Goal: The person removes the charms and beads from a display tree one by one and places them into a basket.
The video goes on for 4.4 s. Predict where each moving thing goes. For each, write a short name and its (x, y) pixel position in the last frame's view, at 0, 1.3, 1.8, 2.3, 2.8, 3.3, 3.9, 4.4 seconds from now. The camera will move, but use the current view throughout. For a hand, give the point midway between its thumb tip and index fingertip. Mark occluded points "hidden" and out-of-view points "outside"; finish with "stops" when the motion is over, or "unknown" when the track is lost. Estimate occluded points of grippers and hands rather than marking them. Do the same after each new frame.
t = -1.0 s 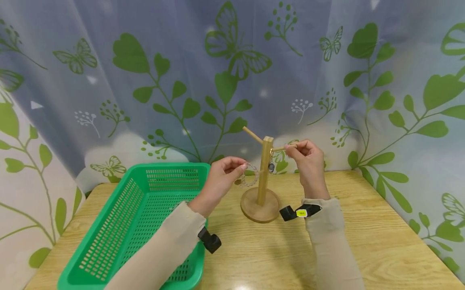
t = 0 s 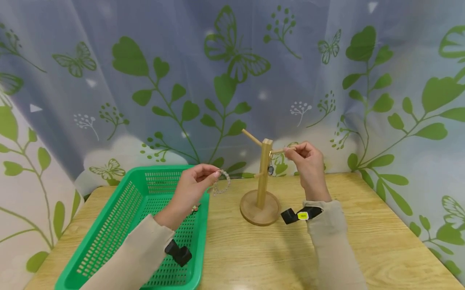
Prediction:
clear bead bracelet: (220, 181) (176, 188) (172, 191) (174, 195) (173, 200) (173, 202) (173, 209) (173, 215)
left hand: (221, 172) (179, 177) (176, 180) (177, 184) (177, 186) (178, 191) (177, 196) (178, 197)
right hand: (285, 150) (285, 149) (285, 150) (281, 154) (280, 157) (276, 160) stops

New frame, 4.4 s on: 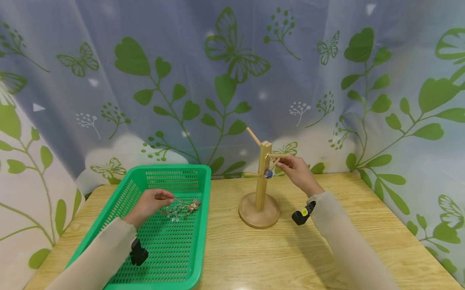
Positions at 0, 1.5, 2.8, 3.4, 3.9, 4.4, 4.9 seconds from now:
left hand: (178, 196) (193, 185) (226, 182) (244, 178) (257, 173) (263, 176) (263, 178)
right hand: (273, 160) (278, 172) (279, 173) (282, 175) stops

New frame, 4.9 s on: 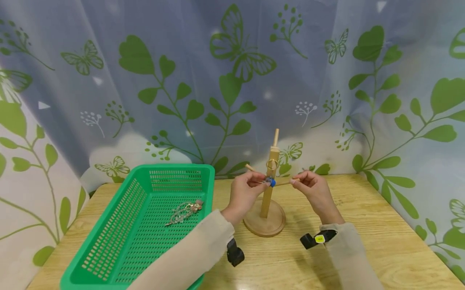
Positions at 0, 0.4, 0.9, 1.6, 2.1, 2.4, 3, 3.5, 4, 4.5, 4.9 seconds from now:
blue charm with gold ring: (271, 181) (271, 180) (271, 181) (270, 179) (268, 176) (267, 175) (265, 171) (265, 168) (267, 166) (259, 167) (237, 173)
left hand: (267, 179) (265, 182) (265, 181) (263, 179) (261, 176) (259, 175) (258, 171) (257, 168) (258, 165) (250, 166) (230, 171)

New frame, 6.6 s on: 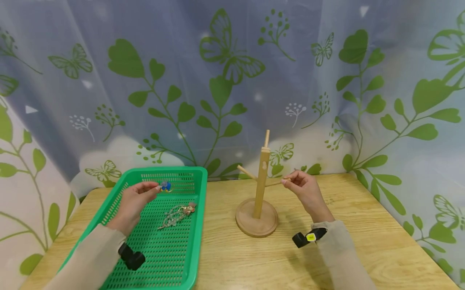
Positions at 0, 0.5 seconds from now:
blue charm with gold ring: (166, 187) (169, 198)
left hand: (164, 184) (169, 195)

